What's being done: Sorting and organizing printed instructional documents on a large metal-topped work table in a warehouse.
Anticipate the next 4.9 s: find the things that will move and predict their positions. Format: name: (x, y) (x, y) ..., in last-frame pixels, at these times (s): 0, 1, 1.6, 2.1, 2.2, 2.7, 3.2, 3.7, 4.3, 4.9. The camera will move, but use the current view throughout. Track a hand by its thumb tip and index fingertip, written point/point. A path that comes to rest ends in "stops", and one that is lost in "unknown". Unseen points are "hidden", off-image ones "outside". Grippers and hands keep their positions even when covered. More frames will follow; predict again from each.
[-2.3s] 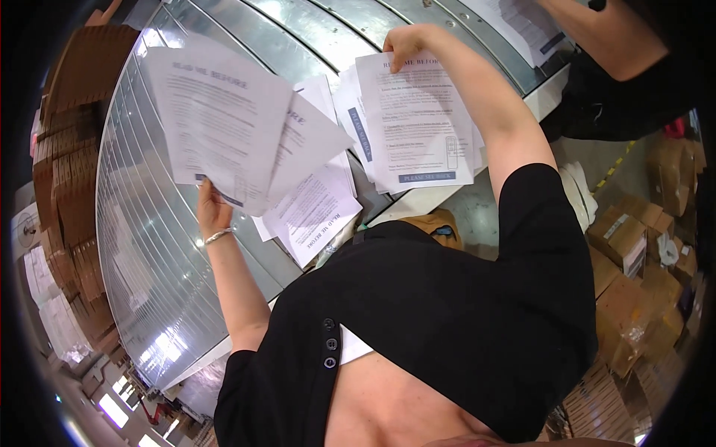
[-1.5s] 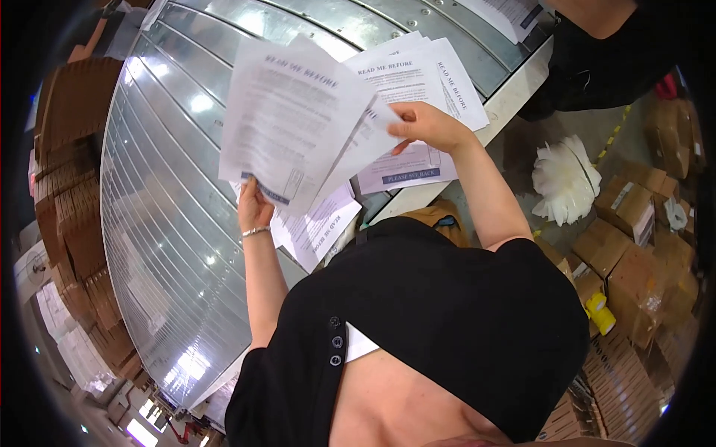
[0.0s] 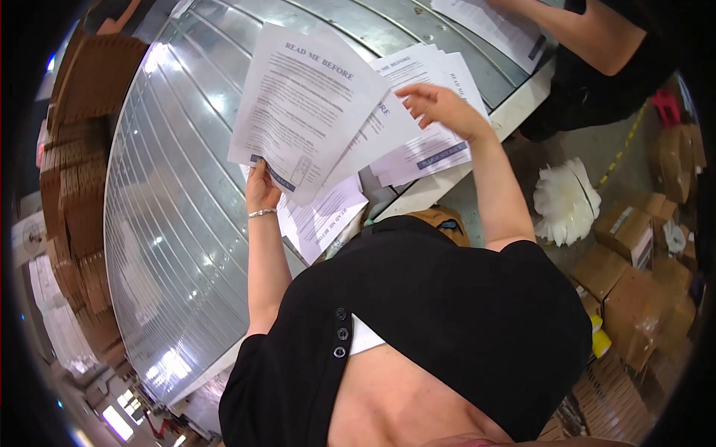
printed instruction sheet: (298, 112) (396, 111) (393, 113) (392, 117) (392, 117) (392, 117) (392, 117) hidden hidden hidden
printed instruction sheet: (375, 132) (458, 106) (456, 97) (458, 90) (458, 90) (458, 90) hidden hidden hidden hidden
printed instruction sheet: (323, 217) (323, 217) (323, 217) (296, 205) (297, 206) (295, 216) (321, 192) (393, 106) (406, 107) (402, 112)
printed instruction sheet: hidden hidden hidden hidden hidden hidden (265, 182) (281, 178) (275, 181) (296, 178)
left hand: (261, 159)/(262, 149) (366, 151)/(365, 144) (405, 157)/(414, 161) (306, 235)/(298, 246) (297, 236)/(296, 241) (275, 227)/(280, 225) (352, 207)/(357, 201) (285, 190)/(270, 193) (259, 204)/(258, 208) (254, 183)/(257, 183)
right hand: (411, 102)/(408, 97) (479, 113)/(478, 116) (480, 108)/(482, 112) (439, 126)/(446, 117) (387, 172)/(386, 162) (331, 241)/(337, 219) (374, 137)/(375, 139) (452, 88)/(452, 81) (457, 85)/(457, 77) (402, 107)/(405, 87)

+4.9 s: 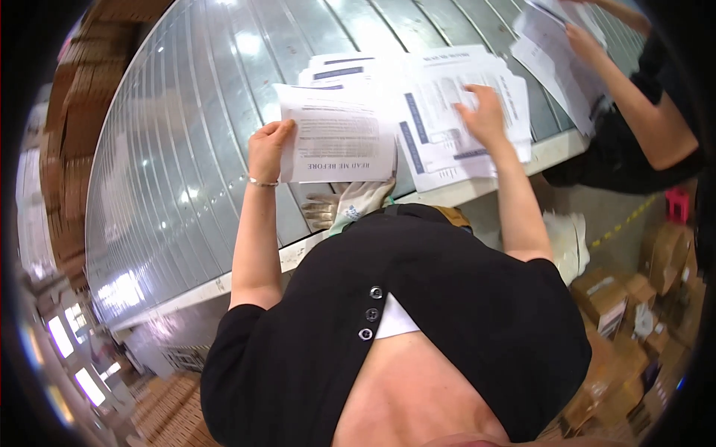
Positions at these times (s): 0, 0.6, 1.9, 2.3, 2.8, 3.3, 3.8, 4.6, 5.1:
printed instruction sheet: (336, 134) (364, 129) (457, 116) (459, 115) (459, 115) (459, 115) hidden hidden hidden
printed instruction sheet: hidden hidden (333, 128) (313, 126) (299, 121) (317, 138) (408, 112) (459, 111) (455, 113)
printed instruction sheet: hidden hidden hidden hidden hidden hidden (305, 126) (309, 141) (307, 146)
left hand: (288, 125)/(290, 127) (331, 114)/(327, 113) (304, 159)/(296, 162) (280, 154)/(277, 153) (263, 145)/(264, 146) (312, 165)/(316, 161) (298, 164)/(306, 163) (281, 161)/(282, 167) (273, 136)/(278, 131)
right hand: (457, 105)/(468, 88) (420, 106)/(437, 69) (494, 149)/(510, 159) (505, 145)/(531, 147) (373, 156)/(374, 149) (350, 158)/(354, 163) (463, 117)/(471, 124) (507, 98)/(519, 88) (372, 172)/(356, 140)

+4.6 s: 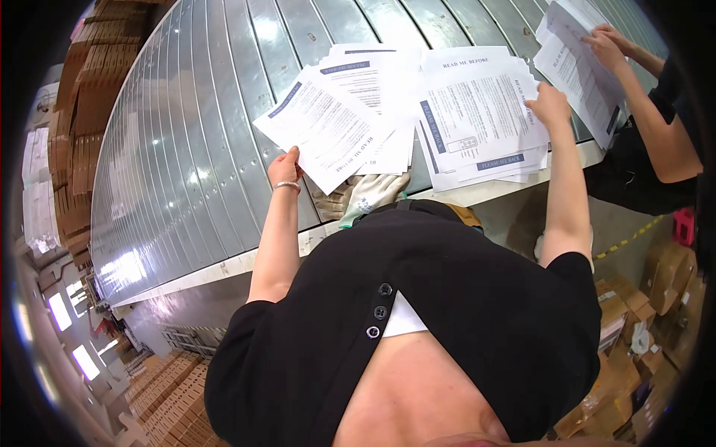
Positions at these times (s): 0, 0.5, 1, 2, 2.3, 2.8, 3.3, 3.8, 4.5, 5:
printed instruction sheet: (324, 129) (324, 134) (399, 114) (477, 101) (482, 109) (482, 109) (482, 109) (482, 109) hidden hidden
printed instruction sheet: hidden hidden hidden (349, 106) (349, 106) (353, 115) (354, 126) (329, 147) (452, 99) (481, 124)
left hand: (295, 146)/(295, 152) (288, 120)/(294, 116) (362, 127)/(360, 114) (452, 95)/(448, 89) (413, 104)/(402, 93) (319, 130)/(307, 131) (324, 137)/(316, 138) (332, 179)/(334, 185) (371, 154)/(370, 158) (316, 131)/(308, 105)
right hand: (529, 103)/(540, 95) (388, 166)/(374, 132) (458, 103)/(452, 90) (469, 120)/(471, 93) (471, 127)/(474, 103) (471, 127)/(476, 102) (391, 140)/(405, 140) (367, 125)/(366, 112) (492, 122)/(494, 125) (528, 130)/(536, 138)

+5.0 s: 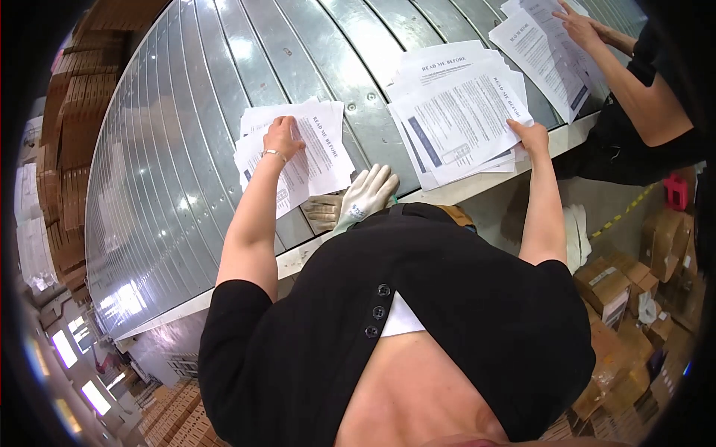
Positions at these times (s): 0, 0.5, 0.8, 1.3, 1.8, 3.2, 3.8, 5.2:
printed instruction sheet: (300, 156) (298, 155) (298, 159) (297, 176) (297, 167) (464, 114) (466, 108) hidden
printed instruction sheet: hidden hidden hidden hidden hidden (310, 153) (315, 136) (456, 107)
left hand: (301, 145)/(291, 120) (294, 142)/(278, 118) (291, 140)/(278, 120) (285, 151)/(265, 133) (275, 133)/(272, 132) (277, 135)/(277, 135) (275, 123)/(274, 127) (285, 161)/(273, 131)
right hand: (510, 121)/(519, 128) (511, 123)/(536, 119) (520, 124)/(526, 127) (525, 129)/(527, 133) (541, 122)/(552, 131) (466, 52)/(464, 56) (415, 63)/(415, 65) (511, 107)/(514, 108)

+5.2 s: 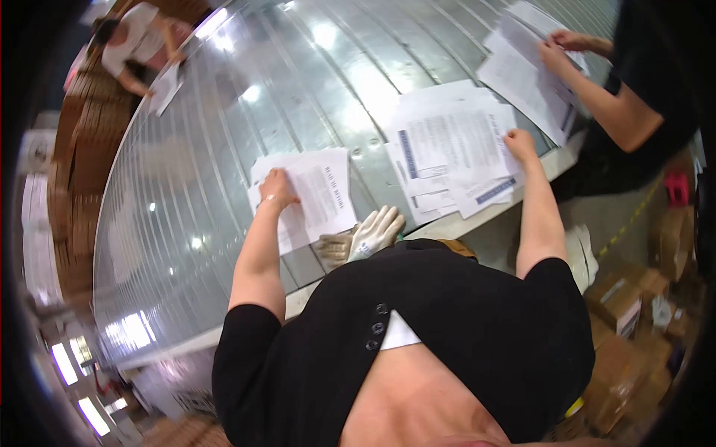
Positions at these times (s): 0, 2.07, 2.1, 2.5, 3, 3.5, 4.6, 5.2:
printed instruction sheet: (453, 143) (483, 145) (483, 145) hidden hidden hidden hidden hidden
printed instruction sheet: (313, 196) (347, 135) (348, 134) (407, 132) (457, 148) (474, 146) stops
printed instruction sheet: hidden (406, 112) (410, 106) (521, 161) (558, 225) (549, 195) (350, 104) (273, 115)
printed instruction sheet: hidden hidden hidden hidden hidden hidden (451, 161) (484, 161)
printed instruction sheet: hidden hidden hidden hidden hidden hidden (395, 165) (325, 136)
left hand: (296, 202)/(284, 173) (300, 148)/(302, 148) (303, 146)/(305, 147) (355, 131)/(356, 132) (409, 137)/(401, 141) (435, 137)/(421, 141) (305, 131)/(312, 125) (279, 155)/(291, 150)
right hand: (505, 137)/(508, 137) (404, 148)/(399, 149) (409, 147)/(403, 149) (543, 165)/(536, 165) (579, 208)/(577, 206) (554, 186)/(553, 183) (480, 160)/(481, 166) (493, 185)/(494, 190)

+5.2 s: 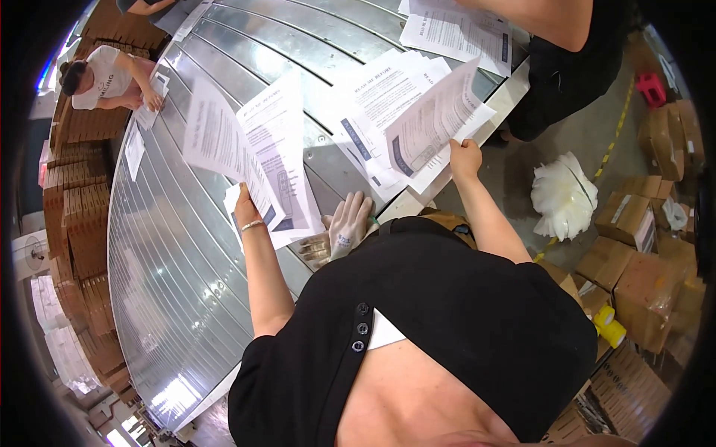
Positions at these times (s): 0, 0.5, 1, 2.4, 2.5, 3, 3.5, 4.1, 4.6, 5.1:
printed instruction sheet: (226, 148) (239, 163) hidden (308, 111) (327, 114) (317, 146) (358, 115) (409, 122) (415, 122) (405, 118)
printed instruction sheet: (434, 121) (446, 125) (408, 121) (429, 97) (429, 97) hidden hidden hidden hidden hidden
printed instruction sheet: (280, 151) (278, 155) hidden (358, 131) (375, 115) (399, 117) (416, 131) hidden hidden hidden
right hand: (453, 141)/(456, 146) (444, 118)/(440, 117) (433, 113)/(437, 113) (385, 115)/(373, 128) (384, 116)/(381, 124) (417, 93)/(426, 91) (419, 74)/(412, 85) (442, 91)/(445, 91) (449, 89)/(456, 74) (393, 142)/(389, 126)

